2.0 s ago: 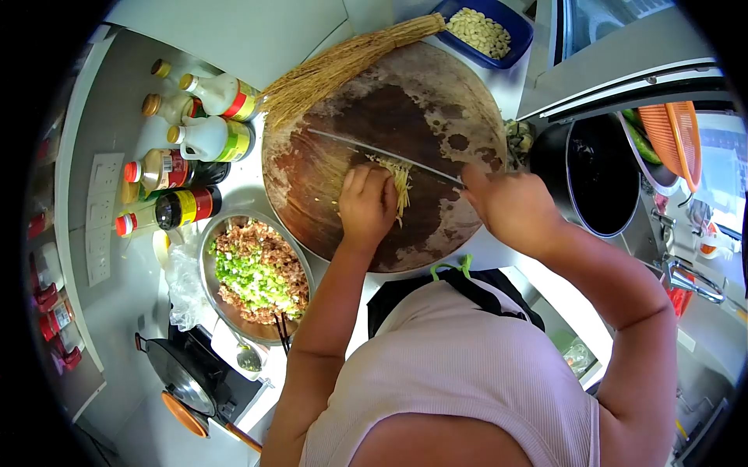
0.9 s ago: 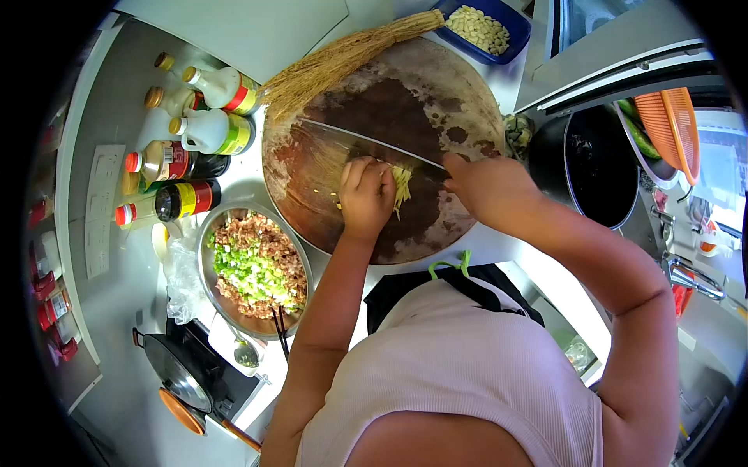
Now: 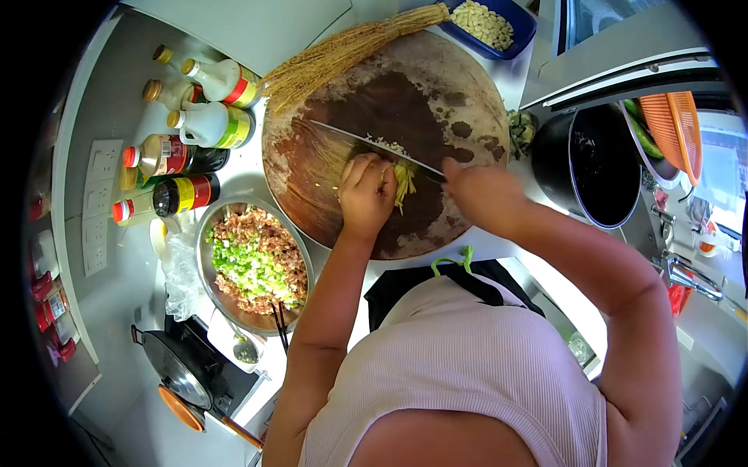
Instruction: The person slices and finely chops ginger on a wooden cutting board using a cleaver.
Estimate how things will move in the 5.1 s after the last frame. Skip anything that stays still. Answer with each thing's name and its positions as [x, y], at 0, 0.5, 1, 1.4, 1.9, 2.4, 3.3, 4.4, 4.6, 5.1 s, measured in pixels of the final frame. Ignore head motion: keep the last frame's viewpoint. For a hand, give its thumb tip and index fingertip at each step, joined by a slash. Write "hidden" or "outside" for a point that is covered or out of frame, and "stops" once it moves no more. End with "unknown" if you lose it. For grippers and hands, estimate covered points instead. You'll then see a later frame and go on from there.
steel cleaver with red handle: [386, 151] [368, 144] [398, 124] [395, 132] [390, 163] [365, 146] [358, 147] [399, 123] [404, 120] [423, 120]
pile of cut yellow ginger: [402, 177] [402, 177] [398, 164] [393, 170] [397, 170] [400, 176] [399, 180] [380, 180] [382, 179] [370, 168]
left hand: [387, 168]/[384, 163] [386, 166]/[386, 161] [417, 184]/[385, 158] [399, 189]/[379, 170] [386, 176]/[385, 170] [386, 177]/[383, 168] [385, 177]/[382, 172] [339, 173]/[346, 161] [349, 180]/[350, 172] [419, 196]/[420, 188]
right hand: [450, 193]/[457, 182] [430, 182]/[438, 167] [461, 176]/[470, 159] [475, 193]/[481, 184] [478, 211]/[475, 197] [441, 184]/[444, 174] [430, 188]/[435, 178] [462, 188]/[472, 175] [468, 190]/[477, 175] [477, 187]/[487, 173]

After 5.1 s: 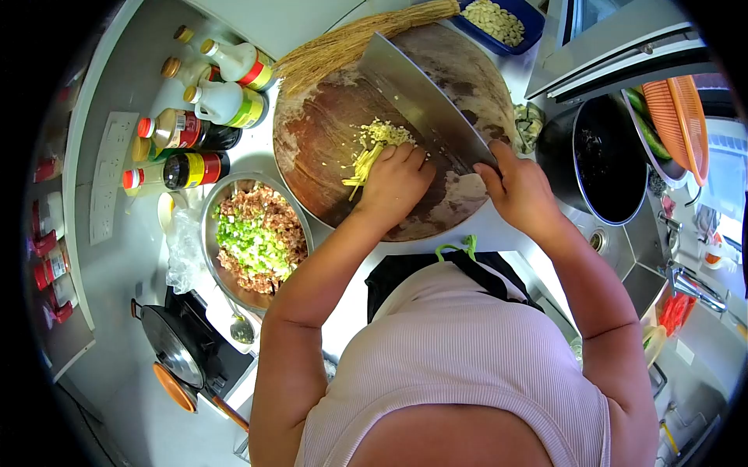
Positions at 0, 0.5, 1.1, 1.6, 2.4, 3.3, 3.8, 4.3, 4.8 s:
steel cleaver with red handle: [428, 103] [427, 111] [389, 162] [372, 138] [368, 131] [388, 146] [364, 132] [362, 129] [364, 136]
pile of cut yellow ginger: [376, 149] [397, 154] [395, 154] [399, 160] [399, 169] [397, 164] [397, 173] stops
left hand: [422, 178]/[424, 171] [383, 182]/[387, 171] [384, 166]/[382, 161] [384, 161]/[382, 155] [383, 164]/[381, 159] stops
right hand: [479, 169]/[489, 156] [477, 174]/[488, 163] [473, 214]/[469, 201] [437, 181]/[444, 172] [438, 179]/[448, 166] [455, 199]/[465, 184] [428, 179]/[440, 166] [422, 172]/[433, 160] [417, 177]/[428, 166]

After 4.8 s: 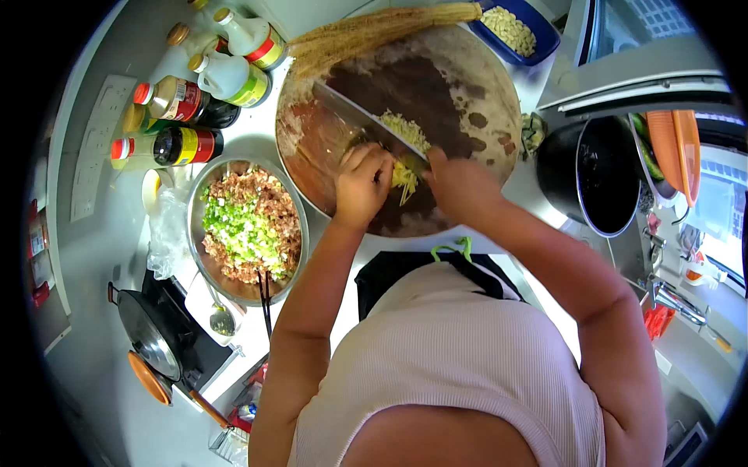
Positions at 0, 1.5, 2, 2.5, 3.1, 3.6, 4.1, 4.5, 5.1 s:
steel cleaver with red handle: [376, 126] [368, 132] [363, 137] [363, 136] [408, 122] [407, 127] [399, 140] [414, 119] [414, 121]
pile of cut yellow ginger: [404, 166] [397, 170] [396, 173] [394, 176] [381, 150] [383, 162] [378, 162] [375, 152] [385, 150]
left hand: [387, 157]/[386, 154] [378, 166]/[378, 163] [377, 168]/[378, 164] [373, 175]/[376, 171] [396, 189]/[399, 171] [394, 192]/[373, 154] [389, 184]/[366, 153] [378, 184]/[351, 151] [377, 155]/[360, 139]
right hand: [427, 174]/[439, 163] [431, 181]/[437, 170] [426, 181]/[435, 171] [421, 186]/[427, 174] [459, 184]/[471, 175] [460, 187]/[469, 174] [454, 193]/[460, 180] [459, 171]/[468, 158] [461, 177]/[470, 167]

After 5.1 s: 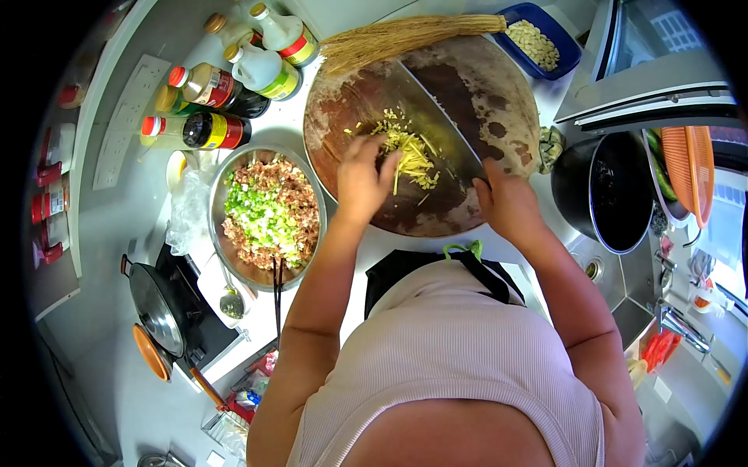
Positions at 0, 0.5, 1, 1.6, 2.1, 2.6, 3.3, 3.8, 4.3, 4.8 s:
steel cleaver with red handle: [435, 125] [448, 123] [433, 117] [405, 101] [401, 180] [398, 191] [290, 251] [296, 260] [295, 277] [443, 145]
pile of cut yellow ginger: [407, 152] [419, 163] [410, 156] [390, 145] [414, 130] stops
left hand: [398, 155]/[383, 139] [417, 147]/[423, 137] [399, 168]/[401, 158] [424, 198]/[432, 184] [367, 226]/[387, 204] [332, 219]/[343, 209] [284, 283]/[252, 224] [308, 277]/[283, 216] [223, 251]/[217, 235] [283, 212]/[273, 188]
right hand: [477, 182]/[485, 173] [485, 187]/[495, 179] [476, 177]/[484, 166] [452, 163]/[462, 155] [484, 210]/[488, 205] [485, 212]/[486, 205] [346, 221]/[336, 218] [325, 241]/[319, 243] [355, 238]/[352, 239] [505, 209]/[507, 192]

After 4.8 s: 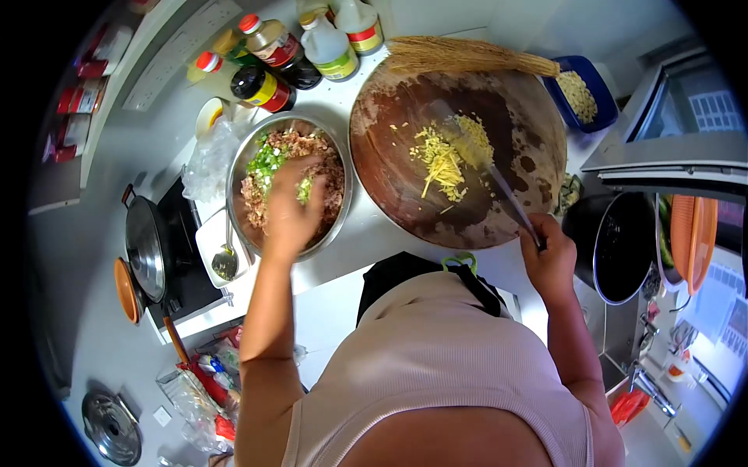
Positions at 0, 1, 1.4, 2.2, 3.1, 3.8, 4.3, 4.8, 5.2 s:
steel cleaver with red handle: [482, 163] [522, 170] [509, 165] [488, 170] [463, 151] [469, 154] [466, 155] [455, 144] [456, 143]
pile of cut yellow ginger: [446, 158] [452, 162] [451, 168] [464, 152] [470, 148] stops
left hand: [319, 182]/[317, 156] [439, 164]/[440, 158] [454, 183]/[457, 160] [455, 179]/[459, 170] [455, 172]/[455, 171] stops
right hand: [522, 235]/[528, 221] [537, 243]/[539, 236] [527, 239]/[531, 230] [518, 235]/[521, 222] [502, 224]/[505, 211] [510, 227]/[514, 216] [496, 215]/[508, 210] [484, 206]/[497, 202] [481, 203]/[492, 198]

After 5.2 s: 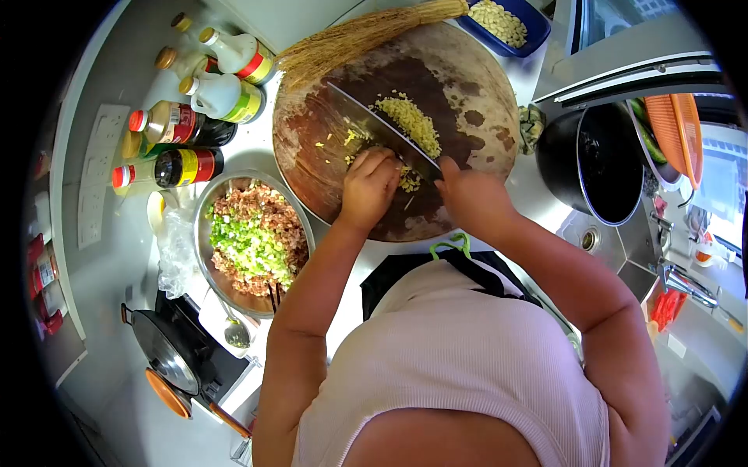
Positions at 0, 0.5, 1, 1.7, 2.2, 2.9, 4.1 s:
steel cleaver with red handle: [386, 133] [413, 130] [411, 142] [396, 145] [386, 141] [370, 130] [385, 150]
pile of cut yellow ginger: [407, 128] [393, 152] [400, 144] [402, 135] [404, 136] [404, 131] [398, 141]
left hand: [395, 165]/[396, 162] [399, 181]/[392, 163] [398, 175]/[396, 170] [393, 176]/[396, 168] [393, 175]/[393, 172] [395, 175]/[391, 165] [387, 177]/[387, 172]
right hand: [439, 184]/[449, 174] [465, 190]/[473, 179] [466, 203]/[473, 188] [465, 200]/[471, 188] [464, 203]/[461, 187] [431, 178]/[442, 166] [453, 200]/[463, 190]

